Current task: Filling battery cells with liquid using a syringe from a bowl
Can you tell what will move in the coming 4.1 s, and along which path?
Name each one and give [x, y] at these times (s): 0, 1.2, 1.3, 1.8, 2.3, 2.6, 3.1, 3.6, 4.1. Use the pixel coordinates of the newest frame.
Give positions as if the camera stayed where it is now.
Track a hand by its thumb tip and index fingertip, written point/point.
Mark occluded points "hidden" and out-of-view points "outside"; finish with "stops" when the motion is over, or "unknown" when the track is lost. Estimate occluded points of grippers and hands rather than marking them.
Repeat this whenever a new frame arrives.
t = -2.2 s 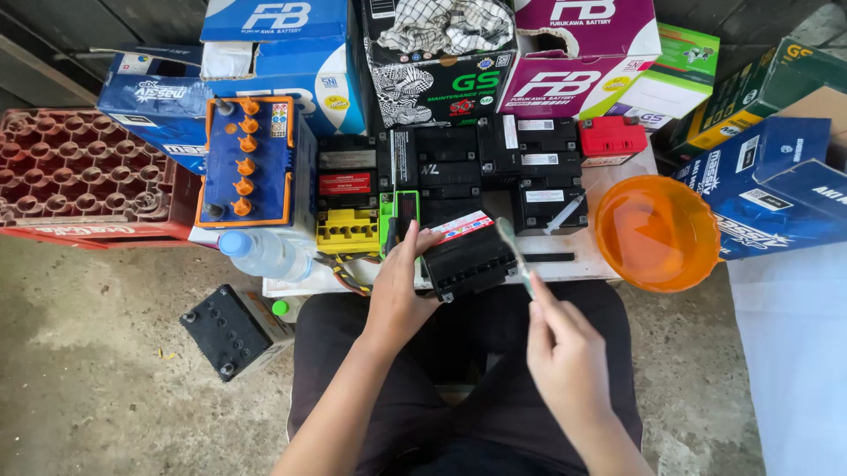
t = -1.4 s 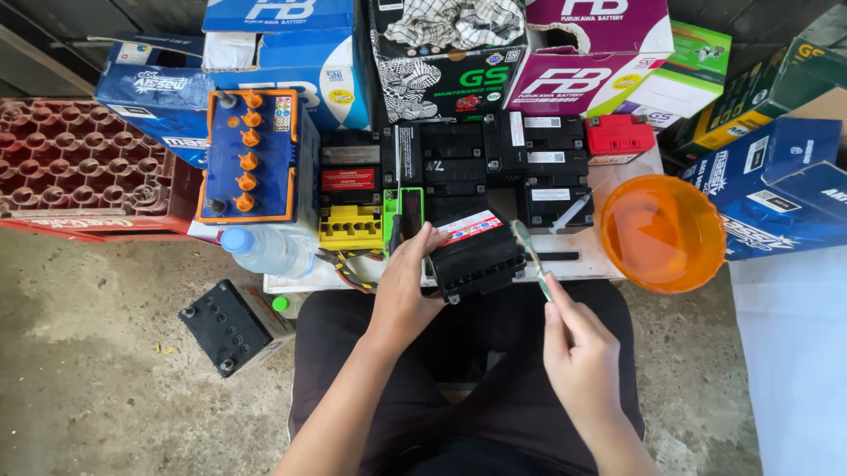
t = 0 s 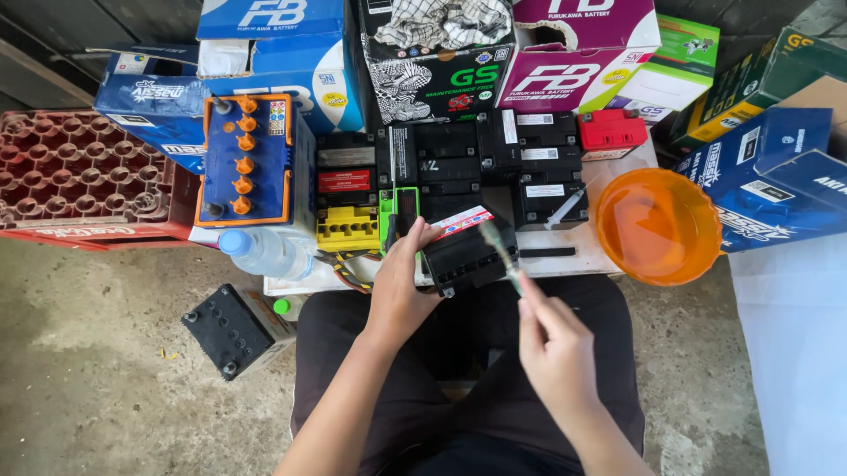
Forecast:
small black battery with red and white label: [467, 251] [473, 252] [470, 249] [471, 245] [472, 244] [470, 240] [463, 227] [468, 230] [469, 230]
green and white toothbrush: [508, 264] [527, 256] [507, 264] [502, 285] [473, 288] [520, 264] [513, 257] [503, 252] [500, 257]
left hand: [439, 285]/[422, 219] [441, 284]/[426, 219] [442, 287]/[438, 226] [441, 286]/[441, 224] [453, 285]/[439, 220] [454, 276]/[437, 215] [453, 264]/[430, 205] [455, 272]/[440, 208] [456, 271]/[442, 208]
right hand: [523, 308]/[518, 274] [539, 301]/[537, 270] [519, 309]/[517, 276] [513, 322]/[513, 294] [496, 331]/[489, 299] [526, 305]/[528, 275] [525, 301]/[523, 269] [518, 299]/[514, 262] [526, 303]/[517, 267]

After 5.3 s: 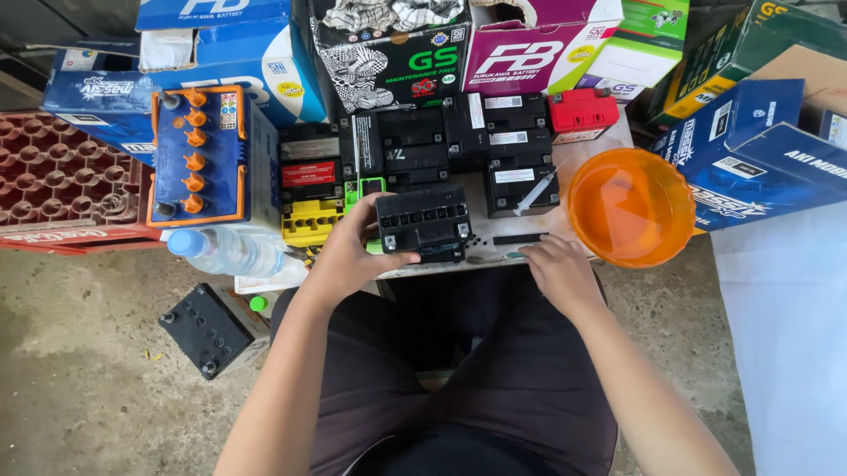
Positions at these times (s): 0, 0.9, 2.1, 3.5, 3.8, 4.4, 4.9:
clear plastic syringe: [535, 193] [535, 193] [535, 193] [665, 276] [694, 320] [658, 272] [640, 256]
left hand: [416, 265]/[396, 195] [417, 264]/[393, 195] [416, 264]/[398, 194] [555, 360]/[572, 341] [653, 327]/[648, 311] [665, 261]/[663, 279] [639, 250]/[649, 264]
right hand: [527, 260]/[521, 250] [522, 255]/[519, 241] [518, 257]/[515, 245] [627, 294]/[646, 279] [663, 330]/[695, 330] [650, 300]/[672, 297] [641, 278]/[644, 275]

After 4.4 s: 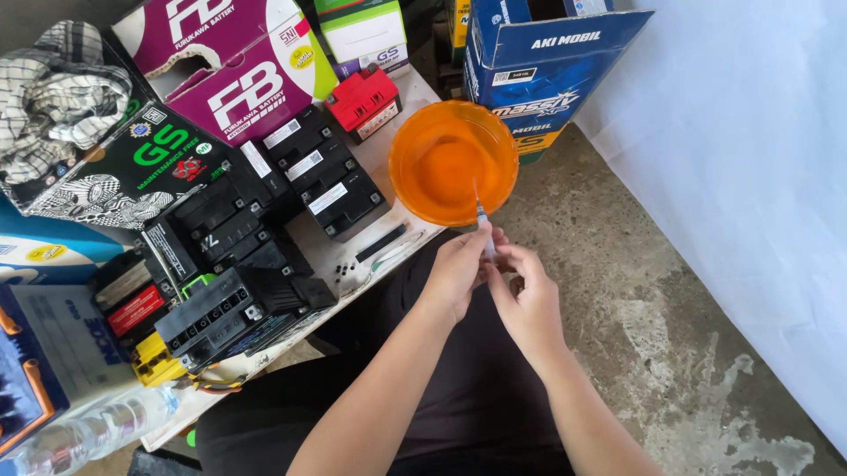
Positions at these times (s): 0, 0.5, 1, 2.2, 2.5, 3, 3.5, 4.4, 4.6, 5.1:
clear plastic syringe: [486, 234] [472, 224] [466, 227] [468, 224] [469, 224] [468, 224] [465, 225] stops
left hand: [485, 221]/[499, 235] [468, 218]/[489, 222] [464, 221]/[486, 223] [467, 215]/[482, 216] [465, 214]/[478, 218] [464, 212]/[476, 216] [462, 210]/[473, 215] [456, 211]/[466, 217] stops
right hand: [486, 268]/[502, 256] [473, 248]/[475, 244] [469, 248]/[469, 242] [470, 246]/[467, 236] [475, 249]/[467, 234] [485, 265]/[468, 235] [487, 269]/[467, 239] [486, 274]/[464, 243] stops

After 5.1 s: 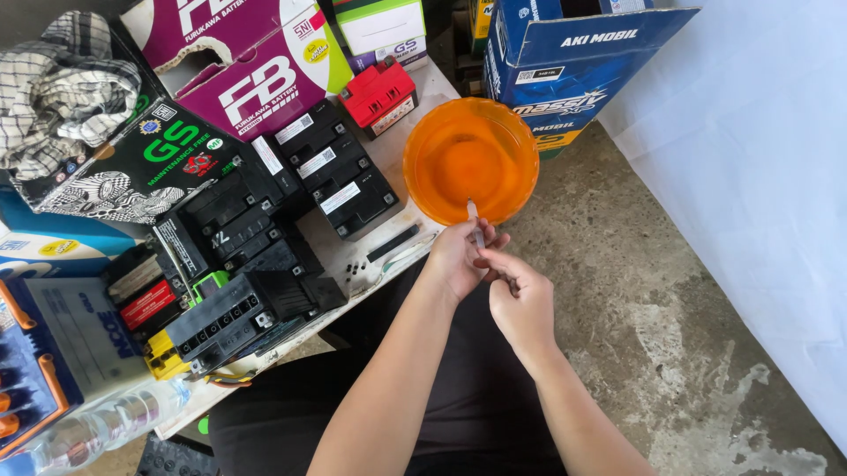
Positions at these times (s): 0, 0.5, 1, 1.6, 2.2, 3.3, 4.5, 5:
clear plastic syringe: [478, 233] [477, 233] [478, 236] [479, 238] [480, 238] [480, 242] [453, 252] [397, 339]
left hand: [469, 214]/[480, 221] [466, 212]/[479, 220] [467, 210]/[479, 219] [468, 210]/[478, 219] [467, 209]/[479, 219] [472, 209]/[488, 220] [462, 286]/[434, 237] [377, 397]/[328, 323]
right hand: [501, 286]/[477, 253] [503, 288]/[477, 256] [501, 291]/[476, 257] [502, 295]/[476, 261] [503, 298]/[476, 261] [488, 287]/[481, 271] [469, 279]/[443, 268] [397, 330]/[390, 327]

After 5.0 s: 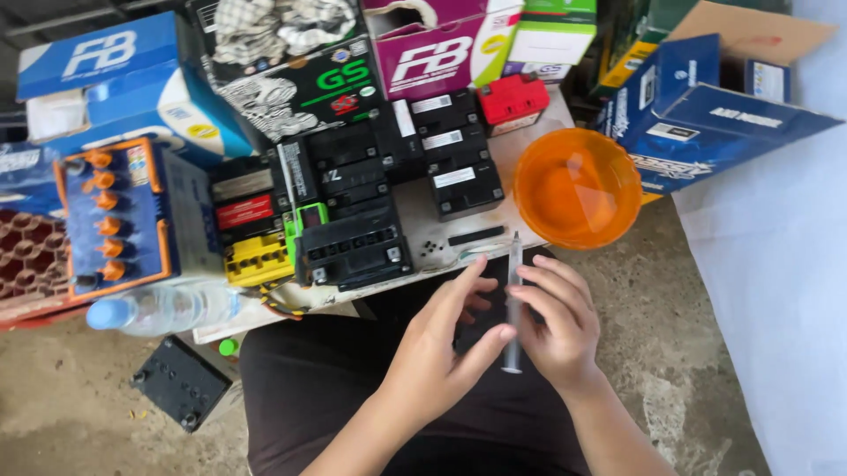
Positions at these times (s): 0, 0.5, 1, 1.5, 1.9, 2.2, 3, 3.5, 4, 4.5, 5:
clear plastic syringe: [513, 301] [518, 231] [454, 178] [430, 172] [425, 171] [415, 179] [401, 196] [396, 202] [393, 202] [406, 212] [413, 210]
left hand: [509, 339]/[484, 261] [359, 291]/[290, 219] [351, 290]/[306, 222] [348, 290]/[303, 225] [348, 289]/[303, 223] [347, 289]/[303, 223] [341, 292]/[304, 220] stops
right hand: [510, 295]/[515, 287] [491, 246]/[504, 204] [435, 202]/[546, 125] [417, 199]/[520, 116] [408, 197]/[502, 114] [403, 205]/[472, 126] [396, 219]/[431, 139] [395, 226]/[435, 145] [396, 221]/[417, 154] [404, 230]/[450, 171] [407, 224]/[463, 169]

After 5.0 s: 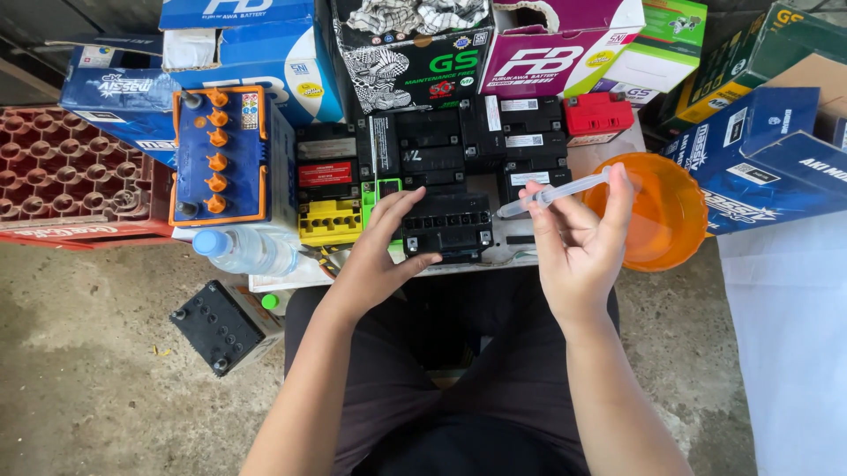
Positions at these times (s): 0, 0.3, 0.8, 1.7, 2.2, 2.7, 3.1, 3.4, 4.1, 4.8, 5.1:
right hand: [533, 209]/[620, 165] [532, 208]/[614, 164] [532, 215]/[618, 176] [533, 209]/[616, 170] [536, 209]/[616, 170] [536, 209]/[612, 171] [537, 210]/[612, 171] [535, 208]/[610, 171] [533, 208]/[603, 169] [533, 208]/[597, 171] [532, 207]/[595, 171]

